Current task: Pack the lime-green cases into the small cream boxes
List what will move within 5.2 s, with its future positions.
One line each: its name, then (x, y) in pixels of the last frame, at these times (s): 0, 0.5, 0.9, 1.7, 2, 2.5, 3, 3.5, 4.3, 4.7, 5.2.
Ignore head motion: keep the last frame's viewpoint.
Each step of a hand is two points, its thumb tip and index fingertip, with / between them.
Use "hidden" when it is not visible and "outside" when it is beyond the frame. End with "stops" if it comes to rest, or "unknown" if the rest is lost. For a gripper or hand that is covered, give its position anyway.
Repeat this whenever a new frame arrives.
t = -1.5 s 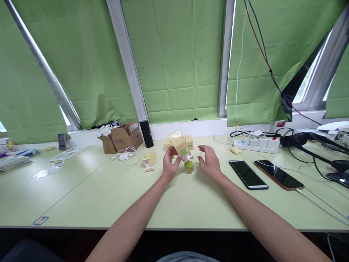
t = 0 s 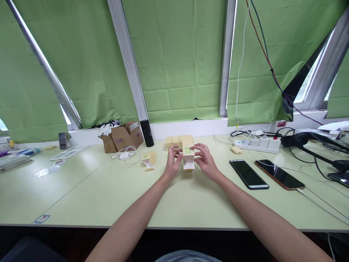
left hand: (182, 153)/(179, 148) (188, 159)/(185, 149) (186, 157)/(184, 149) (188, 158)/(186, 150) (188, 160)/(188, 147) (193, 164)/(188, 146) (188, 158)/(185, 148) (186, 157)/(183, 149) (187, 159)/(183, 150) stops

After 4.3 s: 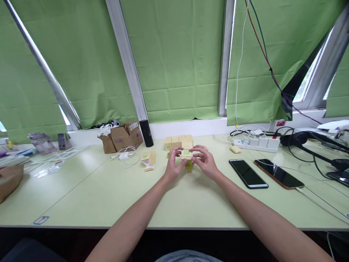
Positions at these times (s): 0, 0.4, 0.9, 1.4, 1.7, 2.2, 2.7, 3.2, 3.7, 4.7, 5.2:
small cream box with green label: (187, 152) (186, 151) (186, 151) (186, 151) (186, 151) (186, 151) (185, 147) (182, 146) (180, 149) (186, 163) (186, 163)
lime-green case: (189, 167) (189, 167) (189, 167) (189, 167) (189, 167) (189, 167) (189, 167) (189, 167) (189, 167) (196, 161) (196, 162)
left hand: (187, 159)/(183, 150) (187, 158)/(183, 150) (187, 159)/(183, 150) (187, 158)/(182, 150) (187, 159)/(182, 150) (186, 158)/(182, 151) (186, 157)/(182, 149) (183, 153)/(178, 146) (180, 153)/(176, 150) (185, 162)/(180, 154) (182, 155)/(183, 154)
right hand: (191, 157)/(190, 151) (191, 158)/(190, 152) (190, 157)/(190, 152) (189, 160)/(189, 152) (189, 159)/(189, 152) (189, 158)/(189, 152) (188, 159)/(188, 152) (189, 162)/(185, 150) (191, 163)/(185, 153) (199, 165)/(196, 159) (199, 165)/(197, 160)

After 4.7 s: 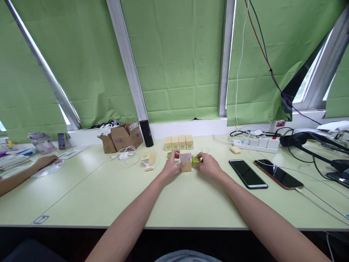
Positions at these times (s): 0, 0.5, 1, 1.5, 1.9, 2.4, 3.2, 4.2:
small cream box with green label: (186, 163) (186, 163) (188, 164) (188, 165) (190, 168) stops
lime-green case: (196, 162) (196, 162) (196, 162) (197, 160) (200, 145) (192, 150) (191, 156) (190, 164)
left hand: (185, 162)/(180, 154) (182, 155)/(183, 155) (178, 160)/(181, 153) (177, 163)/(182, 154) (179, 164)/(185, 156) stops
right hand: (199, 165)/(196, 159) (199, 165)/(197, 160) (198, 165)/(197, 160) (199, 164)/(198, 158) (200, 147)/(202, 142) (193, 154)/(193, 146) (195, 159)/(192, 151) (194, 167)/(190, 161)

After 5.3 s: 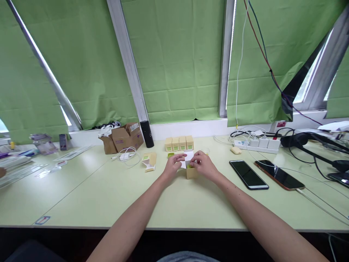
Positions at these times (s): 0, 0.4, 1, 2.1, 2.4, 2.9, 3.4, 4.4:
left hand: (181, 165)/(187, 157) (181, 165)/(186, 157) (181, 162)/(187, 156) (189, 161)/(186, 158) stops
right hand: (192, 164)/(190, 166) (193, 161)/(190, 163) (202, 161)/(197, 154) (202, 163)/(197, 154) (202, 162)/(197, 153) (202, 163)/(197, 153) (200, 163)/(196, 153) (192, 161)/(194, 155)

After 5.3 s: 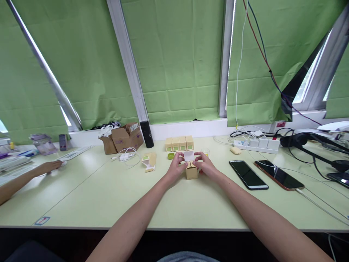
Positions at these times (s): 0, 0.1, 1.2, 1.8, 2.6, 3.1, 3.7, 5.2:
right hand: (192, 163)/(194, 156) (192, 163)/(193, 156) (193, 163)/(193, 156) (194, 164)/(193, 156) (196, 163)/(195, 162) (196, 164)/(195, 165) (197, 167)/(197, 167) (195, 168)/(195, 169)

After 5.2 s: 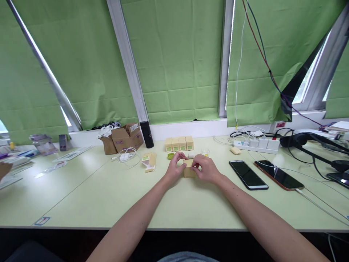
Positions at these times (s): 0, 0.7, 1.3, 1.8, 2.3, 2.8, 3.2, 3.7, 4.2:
small cream box with green label: (189, 170) (187, 168) (190, 166) (190, 166) (190, 166) (191, 161) (206, 137) (200, 145) (198, 144)
left hand: (187, 164)/(185, 158) (180, 160)/(180, 155) (177, 159)/(179, 156) (178, 163)/(178, 160) stops
right hand: (195, 168)/(195, 169) (194, 167)/(193, 163) (199, 167)/(200, 166) (200, 170)/(200, 168) (195, 169)/(193, 155) (195, 162)/(191, 154) (208, 139)/(209, 132) (206, 146)/(203, 140) (202, 146)/(199, 144)

